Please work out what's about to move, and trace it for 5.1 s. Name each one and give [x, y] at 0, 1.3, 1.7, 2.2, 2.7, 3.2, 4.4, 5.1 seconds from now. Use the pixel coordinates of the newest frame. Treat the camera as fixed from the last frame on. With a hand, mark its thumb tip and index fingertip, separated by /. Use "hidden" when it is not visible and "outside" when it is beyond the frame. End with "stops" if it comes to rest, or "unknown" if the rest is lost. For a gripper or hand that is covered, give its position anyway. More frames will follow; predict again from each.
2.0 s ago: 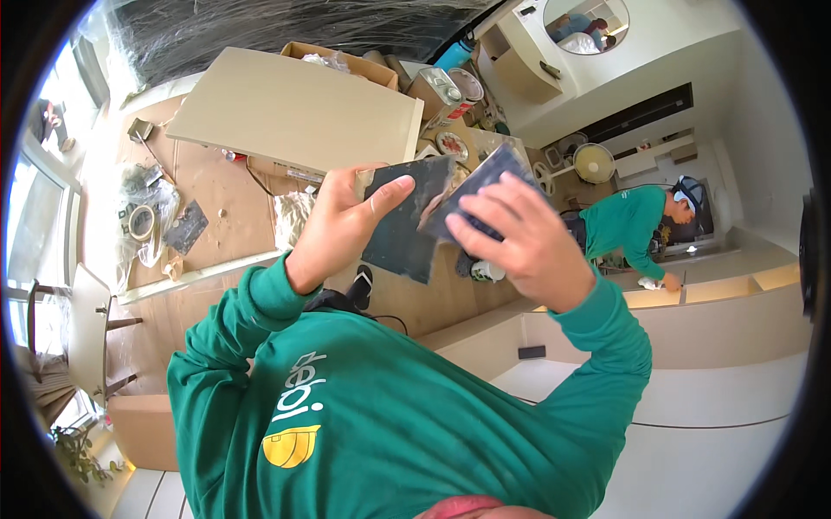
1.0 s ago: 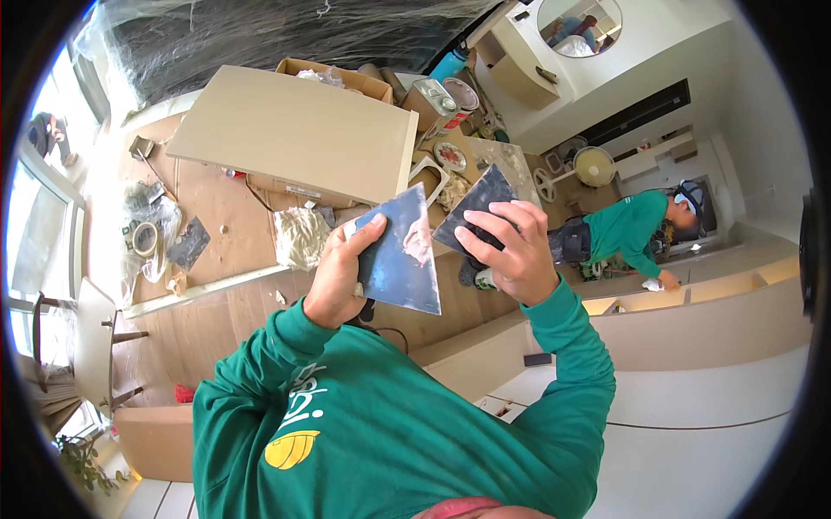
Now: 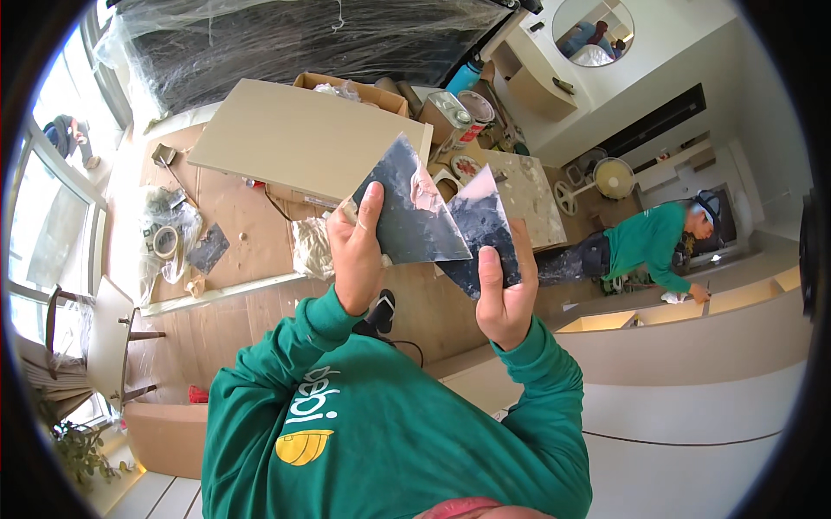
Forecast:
shiny metal scraper blade with pink putty: [406, 208] [398, 185] [422, 190] [438, 163] [380, 186] hidden [570, 248] [572, 249]
dark metal scraper blade: [483, 234] [526, 215] [469, 236] [486, 231] [466, 144] [394, 214] [614, 259] [593, 256]
left hand: [375, 186]/[388, 186] [359, 169]/[370, 166] [392, 164]/[395, 162] [413, 139]/[428, 137] [410, 204]/[401, 210] [381, 201]/[409, 199] [574, 224]/[557, 234] [579, 231]/[575, 235]
right hand: [487, 250]/[484, 221] [536, 236]/[544, 211] [471, 250]/[470, 221] [472, 206]/[456, 217] [509, 151]/[485, 134] [445, 202]/[428, 191] [619, 270]/[619, 260] [583, 279]/[588, 268]

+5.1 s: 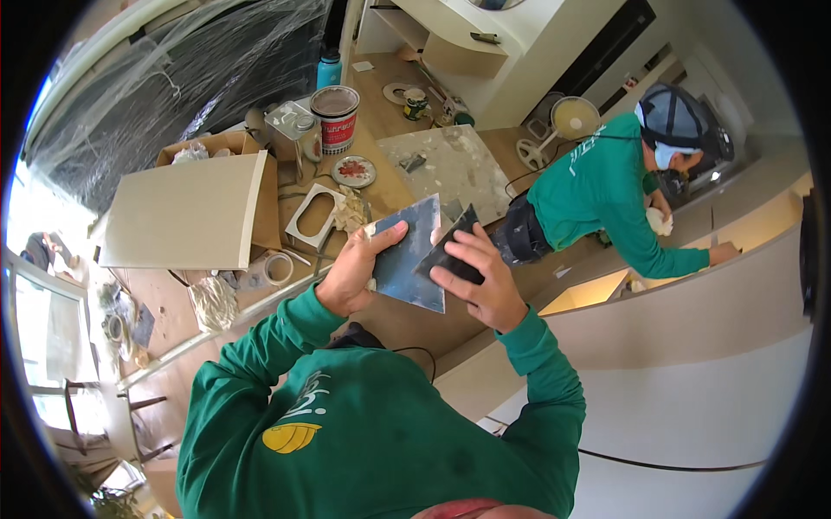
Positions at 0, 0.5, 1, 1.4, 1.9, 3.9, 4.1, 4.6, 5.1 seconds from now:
shiny metal scraper blade with pink putty: [406, 253] [377, 228] [397, 235] [397, 231] [370, 182] [248, 201] [230, 216] [215, 264] [223, 278]
dark metal scraper blade: [453, 249] [456, 210] [475, 206] [485, 202] [474, 197] [269, 226] [235, 241] [278, 216] [270, 252]
left hand: [403, 223]/[415, 228] [379, 197]/[385, 197] [391, 194]/[408, 202] [388, 193]/[402, 201] [343, 163]/[359, 164] [217, 179]/[245, 179] [212, 193]/[238, 191] [199, 244]/[215, 237] [209, 254]/[221, 245]
right hand: [456, 284]/[434, 276] [476, 245]/[431, 229] [483, 241]/[447, 227] [475, 238]/[458, 218] [502, 210]/[513, 171] [284, 263]/[263, 239] [256, 280]/[232, 266] [307, 235]/[263, 231] [296, 271]/[261, 273]

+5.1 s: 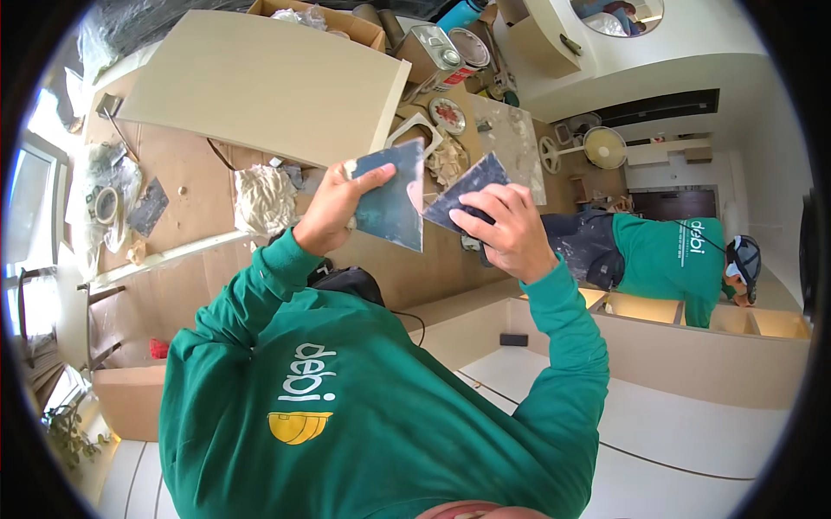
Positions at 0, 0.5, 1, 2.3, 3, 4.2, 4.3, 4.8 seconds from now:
shiny metal scraper blade with pink putty: [391, 196] [316, 78] [310, 75] [371, 167] [347, 92] [334, 59] stops
dark metal scraper blade: [469, 196] [410, 182] [399, 169] [408, 177] [422, 164] [407, 172] [409, 168] [402, 184]
left hand: [393, 165]/[390, 155] [310, 57]/[314, 59] [301, 55]/[305, 60] [373, 134]/[388, 143] [345, 64]/[350, 65] [335, 38]/[334, 46] stops
right hand: [487, 225]/[459, 214] [429, 196]/[413, 176] [415, 184]/[401, 165] [410, 206]/[402, 173] [429, 187]/[414, 169] [409, 193]/[394, 176] [410, 188]/[396, 172] [399, 209]/[386, 190]

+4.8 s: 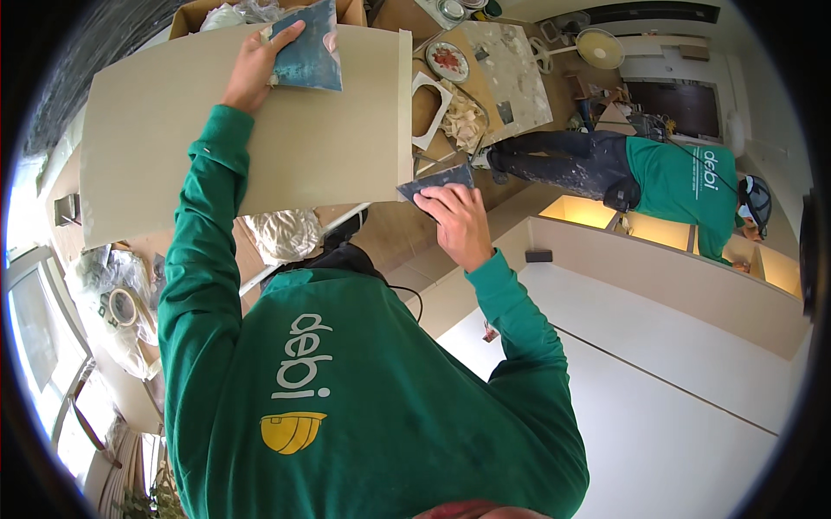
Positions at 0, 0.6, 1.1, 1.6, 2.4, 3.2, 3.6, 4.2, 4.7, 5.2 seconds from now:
shiny metal scraper blade with pink putty: [308, 49] [305, 45] [304, 46] [302, 42] [318, 110] [235, 121] [233, 117] [231, 107] [236, 139] [267, 108]
dark metal scraper blade: [436, 186] [438, 208] [442, 205] [444, 206] [437, 145] [400, 239] [378, 244] [371, 238] [411, 181] [432, 203]
left hand: [300, 25]/[300, 32] [295, 25]/[292, 32] [294, 25]/[292, 31] [291, 22]/[292, 27] [300, 85]/[311, 78] [223, 97]/[240, 94] [223, 97]/[237, 94] [228, 120]/[231, 106] [222, 114]/[233, 119] [248, 96]/[262, 92]
right hand: [439, 213]/[421, 198] [440, 232]/[423, 216] [447, 228]/[430, 212] [454, 228]/[435, 217] [432, 171]/[420, 159] [411, 222]/[399, 207] [383, 230]/[366, 233] [376, 224]/[361, 231] [418, 165]/[407, 169] [441, 217]/[438, 196]

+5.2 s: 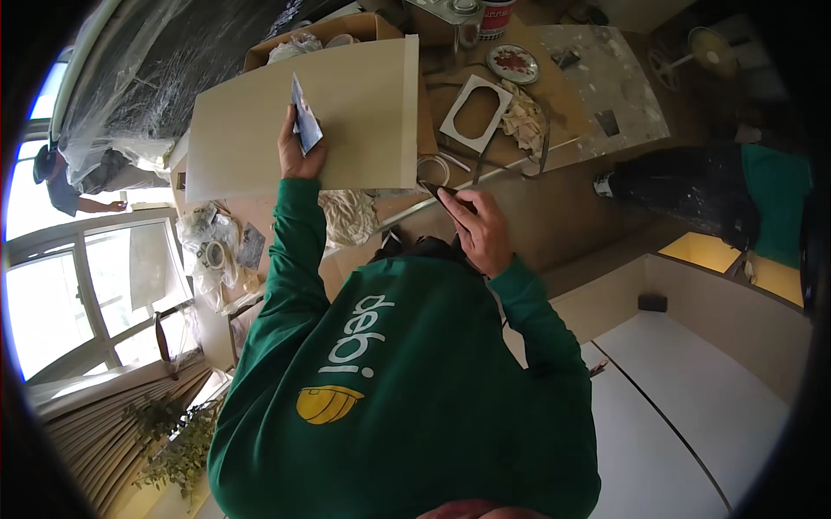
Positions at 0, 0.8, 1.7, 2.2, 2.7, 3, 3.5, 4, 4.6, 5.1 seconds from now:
shiny metal scraper blade with pink putty: [305, 117] [317, 111] [326, 106] [326, 105] [323, 104] [328, 104] [331, 105] [380, 166] [315, 206] [292, 277]
dark metal scraper blade: [445, 197] [457, 197] [451, 190] [463, 193] [452, 176] [450, 174] [442, 176] [448, 199] [459, 162] [422, 158]
left hand: [289, 109]/[298, 106] [297, 106]/[308, 99] [302, 101]/[313, 97] [303, 101]/[316, 96] [302, 101]/[316, 95] [305, 101]/[320, 94] [306, 100]/[322, 93] [356, 142]/[379, 141] [298, 198]/[308, 197] [283, 278]/[289, 273]
right hand: [461, 215]/[445, 189] [468, 223]/[443, 199] [467, 205]/[439, 190] [474, 215]/[444, 197] [467, 201]/[437, 181] [468, 193]/[437, 178] [462, 186]/[436, 176] [460, 232]/[431, 208] [464, 154]/[462, 143] [426, 144]/[420, 135]

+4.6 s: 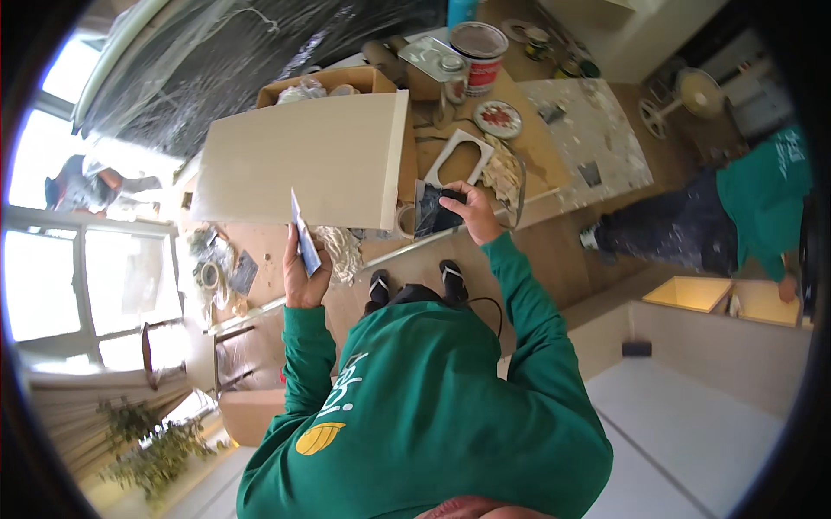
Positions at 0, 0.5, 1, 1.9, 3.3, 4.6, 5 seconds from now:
shiny metal scraper blade with pink putty: [304, 237] [277, 298] [262, 299] [266, 306] [342, 263] [352, 84] [354, 85]
dark metal scraper blade: [436, 209] [405, 205] [394, 198] [388, 215] [396, 239] [425, 188] [424, 181]
left hand: [290, 228]/[298, 228] [269, 299]/[275, 294] [259, 306]/[262, 299] [262, 312]/[263, 304] [327, 239]/[348, 236] [336, 74]/[343, 77] [343, 71]/[352, 74]
right hand: [441, 201]/[440, 191] [409, 192]/[405, 184] [402, 187]/[396, 182] [396, 208]/[391, 202] [432, 267]/[390, 255] [437, 192]/[427, 180] [437, 201]/[413, 183]

